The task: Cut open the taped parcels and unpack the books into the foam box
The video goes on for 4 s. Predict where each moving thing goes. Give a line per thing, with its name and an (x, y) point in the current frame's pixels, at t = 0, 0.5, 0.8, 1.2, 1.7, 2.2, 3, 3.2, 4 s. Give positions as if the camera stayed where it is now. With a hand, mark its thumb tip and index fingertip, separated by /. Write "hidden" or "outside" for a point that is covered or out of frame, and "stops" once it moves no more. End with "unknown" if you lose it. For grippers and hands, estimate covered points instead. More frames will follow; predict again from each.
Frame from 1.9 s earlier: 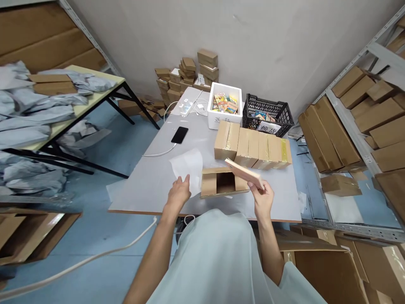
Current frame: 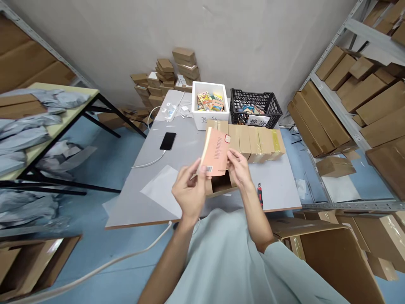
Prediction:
pink book: (216, 152) (197, 157) (194, 158) (214, 149) (221, 171) (217, 102) stops
white wrapping sheet: (163, 189) (163, 189) (163, 189) (163, 189) (163, 189) (163, 189) (179, 193) (186, 183) (225, 188)
open cardboard box: (221, 183) (221, 183) (221, 183) (221, 183) (221, 183) (221, 183) (197, 173) (206, 176) (215, 175)
left hand: (206, 165)/(202, 158) (203, 172)/(207, 162) (212, 177)/(212, 166) (196, 160)/(195, 158) (207, 171)/(206, 166) (186, 100)/(188, 104) (186, 199)/(185, 199) (176, 188)/(174, 187) (217, 185)/(226, 186)
right hand: (225, 149)/(221, 152) (183, 186)/(172, 173) unknown

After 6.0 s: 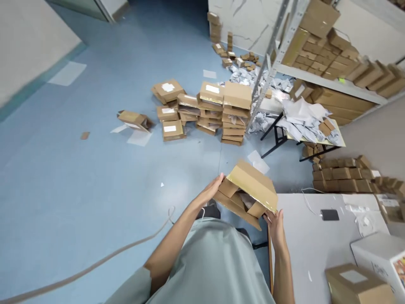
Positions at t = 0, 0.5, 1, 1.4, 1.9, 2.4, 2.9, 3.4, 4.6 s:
open cardboard box: (247, 193) (219, 149) (175, 118) (177, 110) (190, 117) (190, 115) (190, 105) (190, 105) hidden
right hand: (282, 209)/(267, 204) (238, 129)/(232, 135) (193, 81)/(193, 94) (181, 79)/(183, 87) unknown

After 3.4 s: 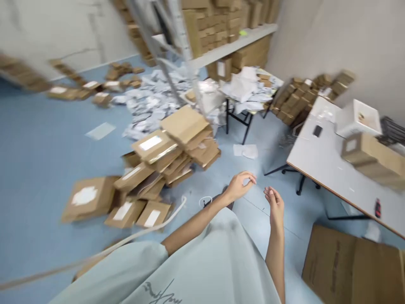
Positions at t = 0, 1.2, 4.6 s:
yellow-taped parcel with white label: hidden outside (367, 168)
left hand: (251, 181)/(255, 184) outside (340, 174)/(331, 168)
right hand: (270, 190)/(267, 187) outside/(404, 200) (354, 185)/(350, 185)

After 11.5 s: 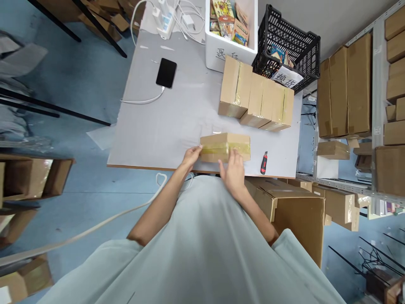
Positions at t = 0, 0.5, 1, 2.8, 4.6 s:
yellow-taped parcel with white label: (225, 148) (222, 144) (225, 139) (219, 147) (224, 147)
row of taped cardboard parcels: (256, 97) (256, 97) (256, 97) (253, 100) (270, 99)
red and black utility knife: (264, 163) (264, 163) (264, 163) (264, 163) (247, 156)
left hand: (205, 143)/(205, 149) (201, 141)/(200, 138) (199, 130)/(203, 134) (229, 94)/(217, 90) (204, 140)/(209, 143)
right hand: (220, 160)/(227, 148) (237, 149)/(240, 149) unknown

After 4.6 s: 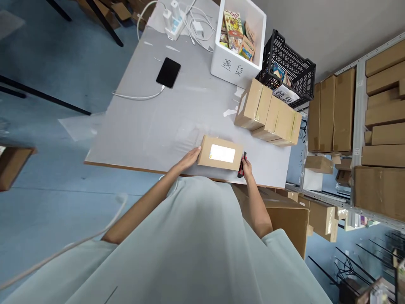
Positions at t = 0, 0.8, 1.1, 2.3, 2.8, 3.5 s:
red and black utility knife: (242, 165) (246, 161) (227, 154) (214, 151) (247, 157) (250, 161)
left hand: (201, 145)/(205, 148) (199, 155)/(200, 144) (201, 155)/(205, 144) (202, 153)/(206, 142) (203, 152)/(204, 141) (213, 144)/(206, 143)
right hand: (242, 157)/(240, 160) (246, 153)/(246, 157) (227, 153)/(229, 157) (209, 148)/(210, 150) (240, 155)/(237, 158) (240, 159)/(238, 161)

